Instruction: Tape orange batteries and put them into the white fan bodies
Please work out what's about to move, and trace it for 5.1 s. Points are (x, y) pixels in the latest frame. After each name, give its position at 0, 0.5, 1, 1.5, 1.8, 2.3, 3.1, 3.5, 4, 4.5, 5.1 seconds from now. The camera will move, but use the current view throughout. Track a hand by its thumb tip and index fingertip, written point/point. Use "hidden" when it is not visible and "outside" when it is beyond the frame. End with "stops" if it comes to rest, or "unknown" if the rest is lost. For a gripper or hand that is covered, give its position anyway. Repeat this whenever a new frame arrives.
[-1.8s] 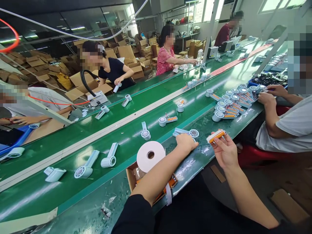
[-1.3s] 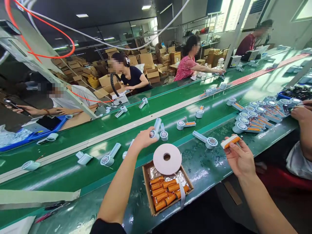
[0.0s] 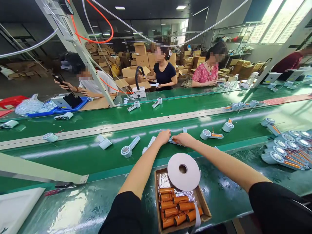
white tape roll: (183, 171) (183, 171) (184, 169) (168, 164) (144, 185) (149, 177) (160, 177) (166, 167) (181, 157) (205, 150) (205, 150)
white fan body: (171, 140) (174, 138) (183, 131) stops
white fan body: (185, 131) (185, 131) (185, 131) (185, 131) (185, 131) (185, 131) (185, 131) (185, 131) (185, 131) (213, 129) (219, 130)
orange battery: (175, 140) (183, 143) (194, 147) stops
orange battery: hidden hidden hidden hidden hidden (180, 190) (215, 180) (269, 147) (294, 188) (289, 163) (286, 138)
left hand: (172, 137)/(170, 134) (175, 137)/(171, 134) (189, 160)/(188, 147) (170, 185)/(168, 169) (158, 194)/(146, 175) (158, 200)/(150, 182) (177, 195)/(170, 180) (181, 189)/(178, 172) (205, 163)/(221, 162) (227, 131)/(215, 129) (217, 133)/(215, 131)

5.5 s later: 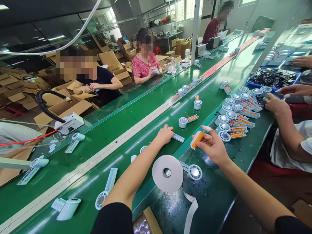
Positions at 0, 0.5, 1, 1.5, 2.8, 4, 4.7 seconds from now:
white tape roll: (168, 173) (168, 173) (168, 173) (170, 174) outside outside outside
white fan body: (175, 136) (177, 135) (178, 129) (196, 108) stops
orange battery: (197, 140) (179, 135) (180, 135) (182, 143) hidden hidden hidden
left hand: (174, 140)/(174, 137) (176, 133)/(175, 131) (179, 128)/(177, 126) (168, 165)/(164, 154) outside outside outside
right hand: (197, 145)/(199, 132) (180, 137)/(178, 132) (179, 138)/(179, 134) (181, 146)/(178, 140) outside outside outside

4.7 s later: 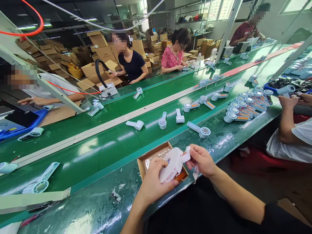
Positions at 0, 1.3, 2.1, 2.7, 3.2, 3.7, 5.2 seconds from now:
white tape roll: (171, 165) (151, 192) (156, 170) (160, 141) (177, 128) stops
white fan body: (179, 117) (179, 117) (179, 117) (179, 117) (203, 92) (203, 96) (190, 105)
orange battery: hidden (160, 166) (183, 145) (237, 132) (243, 112) (238, 102) (194, 106)
left hand: (177, 181)/(169, 169) (142, 184)/(146, 179) (152, 176)/(156, 173) (167, 129)/(163, 123) (195, 113)/(192, 108) (189, 114)/(187, 111) (188, 105)/(186, 103)
right hand: (188, 150)/(186, 157) (168, 163)/(163, 156) (184, 143)/(185, 136) (231, 139)/(232, 136) (230, 127)/(232, 125) (226, 120)/(227, 117) (197, 111)/(195, 110)

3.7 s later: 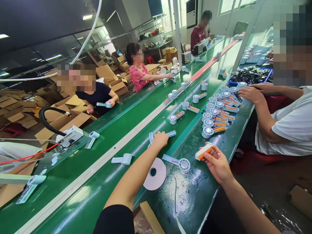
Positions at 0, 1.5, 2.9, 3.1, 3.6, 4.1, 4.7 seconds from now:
white tape roll: (154, 174) (154, 174) (149, 200) (148, 198) (148, 195) outside outside
white fan body: (169, 135) (163, 138) outside stops
white fan body: (151, 139) hidden outside outside stops
orange battery: (205, 152) (168, 139) (142, 231) stops
left hand: (169, 142)/(166, 138) (164, 134)/(161, 130) outside outside/(155, 217) (158, 198)/(157, 179) outside outside
right hand: (206, 154)/(207, 145) (177, 136)/(175, 135) (153, 215)/(156, 203) (179, 196)/(178, 184) outside outside outside

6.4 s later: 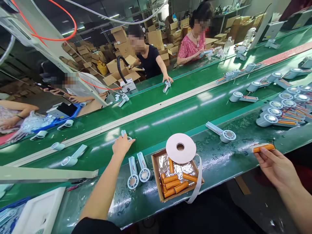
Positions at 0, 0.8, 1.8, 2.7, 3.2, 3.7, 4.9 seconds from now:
white tape roll: (181, 148) (181, 148) (181, 148) (158, 147) (140, 169) (154, 168) (172, 163)
white fan body: (125, 136) (176, 126) (173, 124) (199, 114) stops
orange battery: (264, 148) (197, 117) (178, 125) (207, 112) stops
orange battery: hidden hidden hidden hidden hidden (184, 177) (194, 152)
left hand: (134, 140)/(127, 138) (175, 126)/(174, 125) (178, 119)/(176, 118) (165, 161)/(160, 151) unknown
right hand: (260, 149)/(262, 148) (194, 120)/(196, 110) (177, 129)/(178, 126) (187, 190)/(200, 194) (182, 209)/(189, 210) (187, 177)/(188, 175) (193, 147)/(197, 140)

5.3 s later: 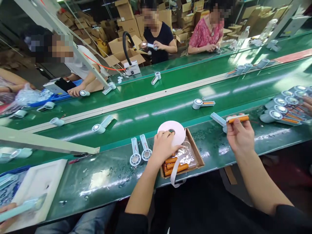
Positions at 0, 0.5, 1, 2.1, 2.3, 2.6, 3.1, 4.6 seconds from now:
white tape roll: (172, 133) (170, 136) (170, 136) (170, 136) (170, 136) (163, 137) (137, 164) (166, 154)
white fan body: (145, 150) (149, 144) (165, 110) (167, 112) (168, 110) (175, 111) stops
orange battery: (238, 119) (249, 133) (201, 103) (170, 113) (173, 111) (182, 112) stops
left hand: (182, 147)/(175, 135) (148, 154)/(147, 147) (160, 118)/(163, 116) (172, 108)/(170, 107) (175, 117)/(171, 111) (157, 137)/(155, 134) (118, 166)/(120, 158) (159, 153)/(156, 144)
right hand: (239, 120)/(245, 116) (245, 133)/(250, 131) (198, 110)/(201, 100) (170, 119)/(170, 115) (171, 116)/(171, 113) (179, 121)/(174, 117) (184, 182)/(188, 182) (190, 136)/(187, 131)

